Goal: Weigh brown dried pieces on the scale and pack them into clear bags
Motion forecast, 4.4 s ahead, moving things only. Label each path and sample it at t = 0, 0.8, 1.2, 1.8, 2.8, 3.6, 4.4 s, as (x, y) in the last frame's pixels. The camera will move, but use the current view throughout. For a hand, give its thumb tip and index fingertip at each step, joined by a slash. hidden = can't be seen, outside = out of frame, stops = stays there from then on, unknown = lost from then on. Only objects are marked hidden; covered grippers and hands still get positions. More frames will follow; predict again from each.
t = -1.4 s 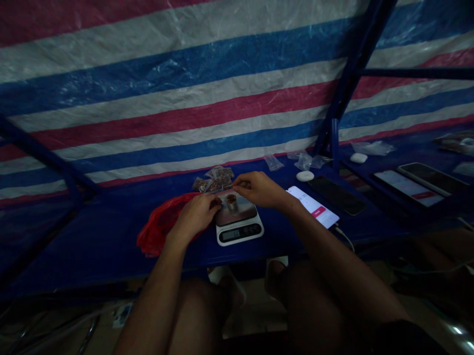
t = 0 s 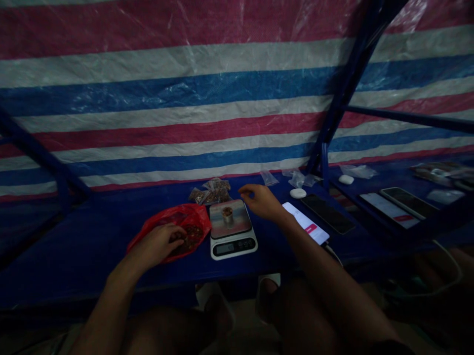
left hand: (186, 239)/(189, 239) (190, 232)/(193, 232) (208, 217)/(212, 216) (230, 209)/(235, 210) (215, 207)/(221, 204) (227, 206)/(229, 203) (208, 199)/(213, 192)
right hand: (244, 194)/(237, 192) (240, 198)/(235, 197) (239, 198)/(233, 197) (237, 199)/(232, 199) (237, 199)/(232, 199) (251, 189)/(247, 187) (266, 173)/(264, 171)

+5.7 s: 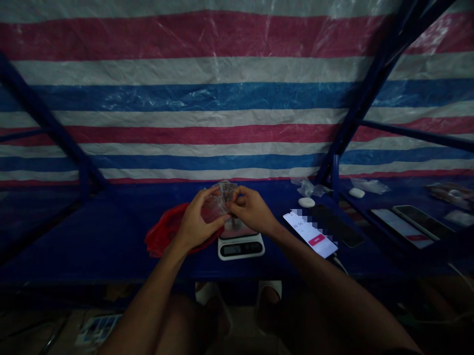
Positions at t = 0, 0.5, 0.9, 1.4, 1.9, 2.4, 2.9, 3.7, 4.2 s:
small clear bag: (221, 200) (213, 215) (222, 215) (223, 214) (214, 205) (212, 203) (213, 211) (215, 216) (215, 215)
portion of brown dried pieces: hidden (236, 214) (234, 213) (235, 211) (222, 200) (209, 209) (211, 216) (214, 220) hidden
left hand: (228, 215)/(219, 188) (221, 225)/(218, 197) (230, 226)/(226, 199) (232, 225)/(229, 199) (226, 215)/(218, 190) (218, 214)/(210, 190) (220, 217)/(213, 193) (222, 224)/(217, 198) (225, 221)/(222, 197)
right hand: (226, 205)/(233, 203) (241, 220)/(237, 210) (234, 221)/(230, 211) (236, 221)/(228, 210) (220, 208)/(213, 197) (217, 207)/(210, 193) (240, 217)/(228, 204) (235, 220)/(230, 220) (219, 220)/(216, 218)

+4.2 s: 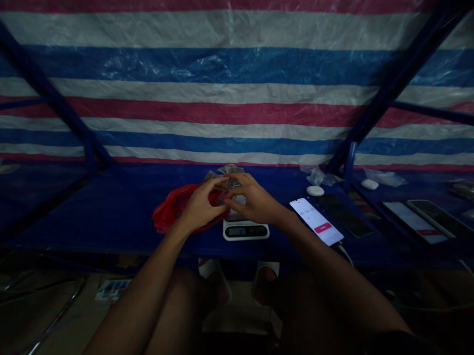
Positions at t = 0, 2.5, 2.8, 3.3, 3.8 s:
red plastic bag: (179, 208) (191, 208) (195, 205) (194, 205) (193, 202)
small clear bag: (221, 196) (271, 184) stops
left hand: (231, 203)/(229, 179) (194, 222)/(197, 204) (196, 218)/(200, 200) (197, 214)/(202, 201) (193, 204)/(193, 198)
right hand: (226, 201)/(222, 200) (197, 221)/(201, 221) (203, 220)/(202, 221) (209, 209)/(206, 211) (214, 201)/(210, 205)

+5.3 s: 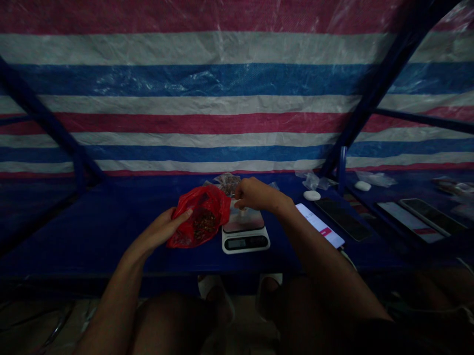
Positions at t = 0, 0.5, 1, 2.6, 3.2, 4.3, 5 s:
red plastic bag: (199, 216) (193, 211) (184, 213) (195, 213) (197, 213) (205, 215) (204, 215)
left hand: (196, 210)/(197, 209) (179, 207)/(178, 206) (173, 211)/(174, 207) (189, 220)/(185, 210) (185, 220)/(184, 212) (191, 217)/(191, 208) (192, 217)/(192, 209)

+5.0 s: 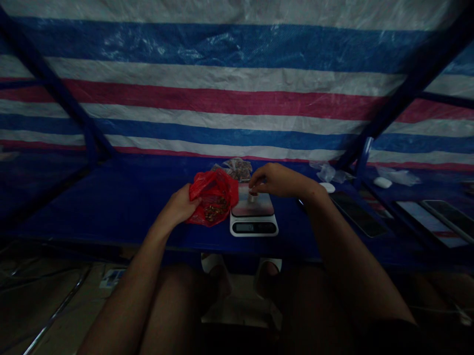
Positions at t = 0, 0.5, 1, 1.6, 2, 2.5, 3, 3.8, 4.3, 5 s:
red plastic bag: (212, 197) (207, 194) (205, 196) (205, 196) (210, 196) (211, 196) (211, 196) (205, 197) (207, 195) (197, 201)
left hand: (200, 198)/(200, 190) (192, 203)/(194, 197) (194, 203)/(193, 201) (201, 192)/(186, 192) (202, 191)/(190, 192) (202, 191)/(192, 191) (201, 193)/(192, 191) (193, 201)/(190, 200) (194, 203)/(196, 201) (184, 205)/(182, 213)
right hand: (256, 189)/(249, 192) (210, 214)/(204, 219) (214, 212)/(212, 214) (217, 199)/(212, 201) (247, 181)/(242, 178) (253, 187)/(248, 188) (244, 185)/(240, 188) (219, 205)/(215, 209) (217, 201)/(211, 205) (215, 219)/(213, 223)

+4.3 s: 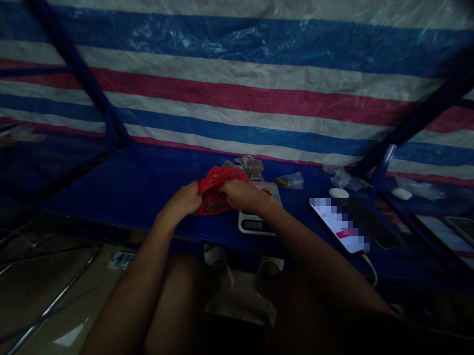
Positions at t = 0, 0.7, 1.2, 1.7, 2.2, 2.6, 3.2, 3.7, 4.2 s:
red plastic bag: (218, 189) (210, 194) (215, 192) (222, 192) (225, 191) (227, 190) (225, 194) (214, 195) (214, 195)
left hand: (205, 196)/(206, 194) (196, 197)/(193, 204) (207, 199)/(204, 195) (207, 203)/(208, 196) (209, 200)/(209, 194) (210, 202)/(213, 198) (217, 191)/(201, 186) unknown
right hand: (228, 196)/(221, 199) (225, 214)/(223, 217) (216, 203)/(213, 205) (219, 202)/(216, 207) (218, 198)/(217, 201) (223, 201)/(223, 205) (245, 180)/(241, 181) (266, 190)/(263, 193) (268, 188)/(262, 190)

